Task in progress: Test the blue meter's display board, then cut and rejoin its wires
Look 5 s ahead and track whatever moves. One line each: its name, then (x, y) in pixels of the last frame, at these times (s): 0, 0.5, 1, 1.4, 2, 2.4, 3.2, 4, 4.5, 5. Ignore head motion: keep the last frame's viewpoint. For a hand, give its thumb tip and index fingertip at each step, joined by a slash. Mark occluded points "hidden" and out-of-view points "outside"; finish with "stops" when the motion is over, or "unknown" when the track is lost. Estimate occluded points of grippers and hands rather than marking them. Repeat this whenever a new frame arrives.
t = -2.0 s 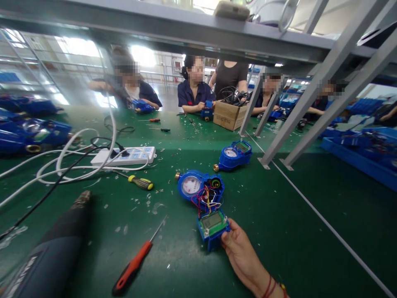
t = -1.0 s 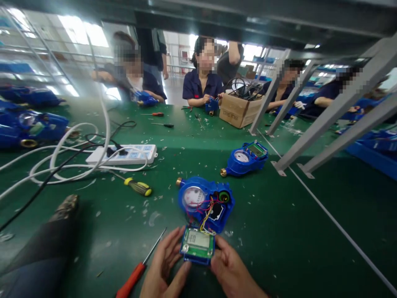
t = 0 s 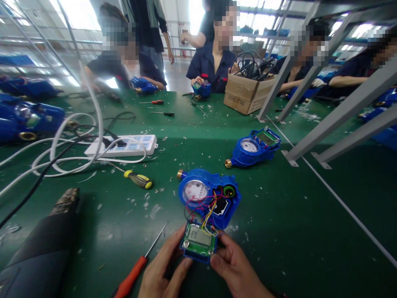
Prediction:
green LCD display board in blue frame: (199, 242) (200, 240) (199, 240) (199, 242) (202, 248) stops
left hand: (186, 257)/(186, 230) (187, 254)/(184, 227) (186, 257)/(185, 229) (188, 258)/(186, 231) (185, 237)/(194, 224) (187, 238)/(194, 228) (187, 240)/(189, 234) (174, 235)/(188, 223) (179, 237)/(186, 227) (182, 245)/(189, 225)
right hand: (212, 257)/(203, 229) (212, 255)/(203, 230) (212, 254)/(202, 231) (212, 256)/(203, 232) (219, 242)/(208, 238) (216, 242)/(205, 234) (217, 246)/(204, 240) (217, 253)/(204, 229) (210, 274)/(205, 234) (211, 270)/(205, 233)

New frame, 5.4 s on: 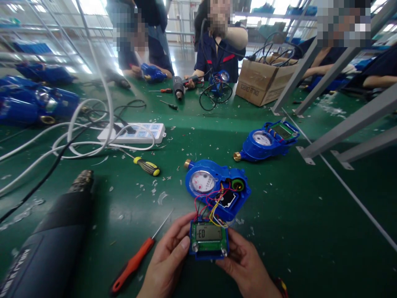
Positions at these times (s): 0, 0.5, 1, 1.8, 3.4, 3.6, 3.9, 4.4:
green LCD display board in blue frame: (209, 238) (209, 238) (210, 237) (215, 231) hidden (213, 231) (215, 229) (215, 228)
left hand: (189, 236)/(194, 216) (189, 234)/(194, 216) (197, 221)/(201, 219) (191, 212)/(196, 214) (176, 204)/(177, 201) (178, 204)/(178, 202) (191, 212)/(195, 202) (197, 216)/(202, 207)
right hand: (215, 260)/(210, 225) (214, 261)/(211, 226) (216, 253)/(213, 224) (221, 248)/(217, 223) unknown

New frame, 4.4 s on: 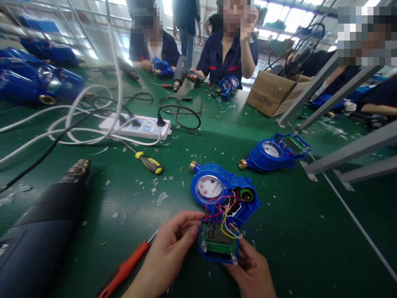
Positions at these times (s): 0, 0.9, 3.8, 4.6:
blue water meter body with exposed wires: (224, 194) (224, 194) (223, 197) (243, 223)
green LCD display board in blue frame: (219, 239) (218, 240) (277, 252) (292, 270)
left hand: (202, 225)/(206, 214) (201, 225)/(205, 213) (205, 174)/(203, 160) (260, 275)/(297, 242)
right hand: (223, 258)/(221, 230) (223, 260)/(222, 230) (308, 250)/(279, 231) (313, 258)/(281, 229)

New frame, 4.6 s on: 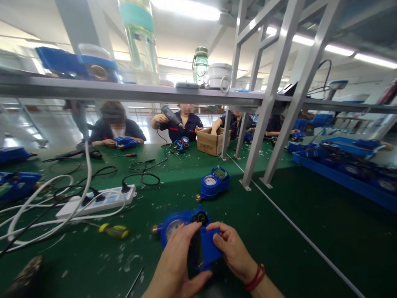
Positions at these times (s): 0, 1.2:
left hand: (201, 266)/(201, 226) (195, 243)/(218, 219)

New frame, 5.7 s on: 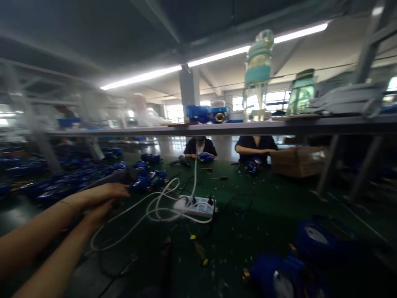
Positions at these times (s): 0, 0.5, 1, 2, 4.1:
blue water meter body with exposed wires: (276, 277) (283, 290) (278, 285) outside hidden

